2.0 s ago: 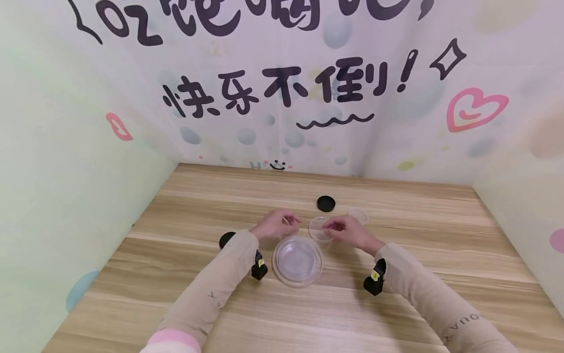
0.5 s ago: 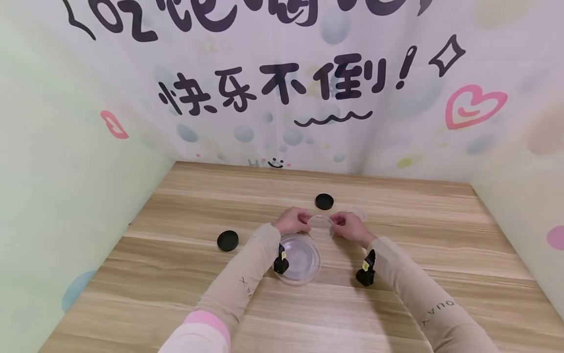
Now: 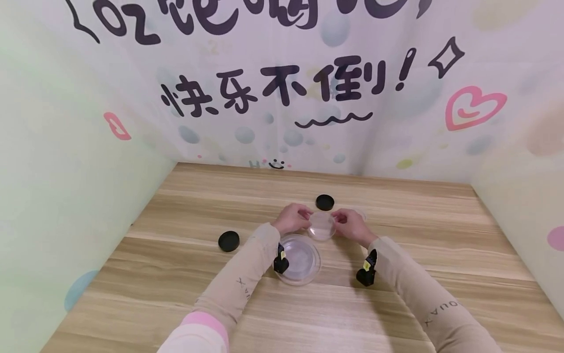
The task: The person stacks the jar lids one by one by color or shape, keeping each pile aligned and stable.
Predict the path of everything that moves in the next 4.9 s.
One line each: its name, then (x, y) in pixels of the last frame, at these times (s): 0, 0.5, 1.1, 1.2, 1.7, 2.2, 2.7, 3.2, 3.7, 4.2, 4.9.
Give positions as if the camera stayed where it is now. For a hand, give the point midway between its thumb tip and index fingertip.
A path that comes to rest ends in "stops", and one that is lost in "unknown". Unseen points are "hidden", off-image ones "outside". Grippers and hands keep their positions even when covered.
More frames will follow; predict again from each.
medium clear plastic lid: (321, 226) (321, 220) (313, 219) (311, 220) (303, 230) (297, 240) (295, 252) stops
left hand: (311, 218) (310, 213) (301, 211) (300, 212) (294, 221) (287, 231) (286, 242) (286, 245) (286, 245) (287, 244) (296, 232)
right hand: (332, 220) (330, 215) (322, 214) (321, 214) (314, 223) (308, 232) (306, 242) (306, 247) (306, 245) (305, 243) (318, 236)

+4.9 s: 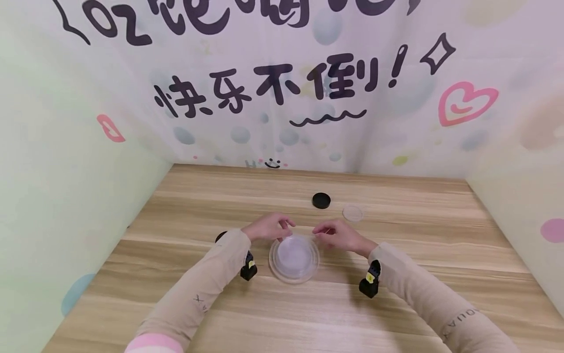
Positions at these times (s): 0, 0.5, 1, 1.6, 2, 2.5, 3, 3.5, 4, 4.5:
small clear plastic lid: (352, 213) (352, 213) (352, 213) (352, 213) (352, 213) (353, 213) (351, 216) (347, 224) (343, 228) (342, 224)
left hand: (292, 231) (290, 239) (301, 225) (344, 206) (348, 205) (349, 212) (345, 215) (342, 221) (337, 222) (335, 217)
right hand: (314, 235) (320, 233) (331, 227) (354, 209) (360, 204) (360, 208) (358, 211) (354, 219) stops

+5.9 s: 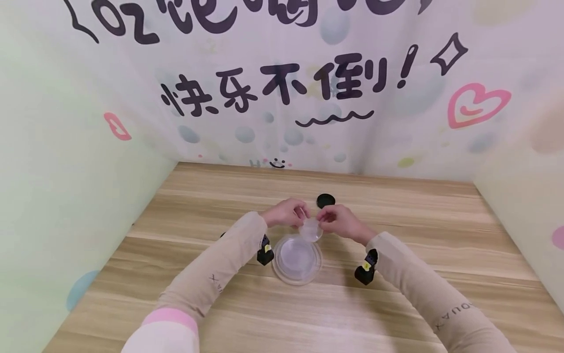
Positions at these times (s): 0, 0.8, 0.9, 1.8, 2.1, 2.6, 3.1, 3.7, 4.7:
small clear plastic lid: (310, 230) (299, 244) (299, 245) (297, 251) stops
left hand: (304, 221) (293, 235) (293, 236) (291, 242) (291, 242) (293, 240) (293, 224) (312, 202) (321, 205)
right hand: (317, 223) (306, 235) (306, 237) (303, 242) (303, 242) (305, 240) (314, 226) (335, 208) (335, 202)

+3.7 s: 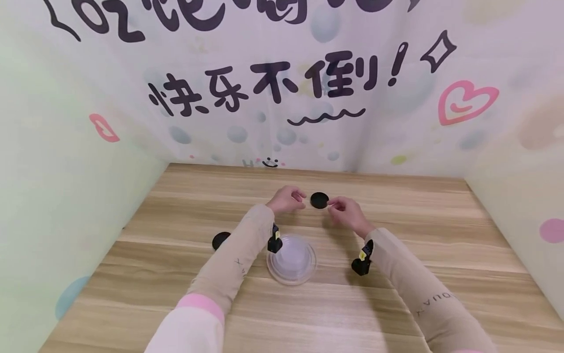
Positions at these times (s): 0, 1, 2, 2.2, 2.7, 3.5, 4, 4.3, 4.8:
black jar lid: (319, 200) (319, 200) (314, 207) (312, 211) (307, 215) (306, 216) (301, 205) (289, 202) (262, 206)
left hand: (305, 202) (314, 203) (308, 207) (305, 210) (300, 215) (300, 211) (295, 200) (282, 197) (255, 199)
right hand: (328, 207) (328, 200) (320, 208) (317, 210) (313, 215) (313, 212) (307, 200) (295, 196) (268, 199)

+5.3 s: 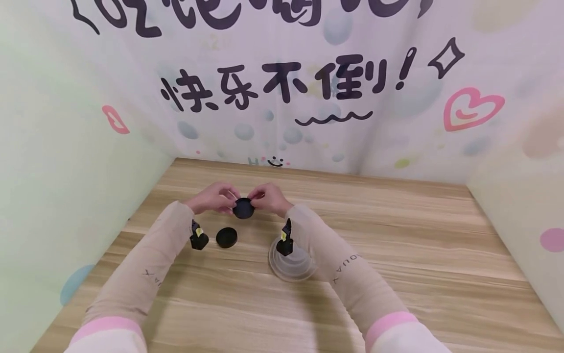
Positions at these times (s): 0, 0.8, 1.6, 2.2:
black jar lid: (243, 208) (225, 231) (226, 234) (230, 235)
left hand: (236, 202) (218, 224) (219, 229) (222, 228)
right hand: (250, 201) (232, 223) (232, 228) (235, 227)

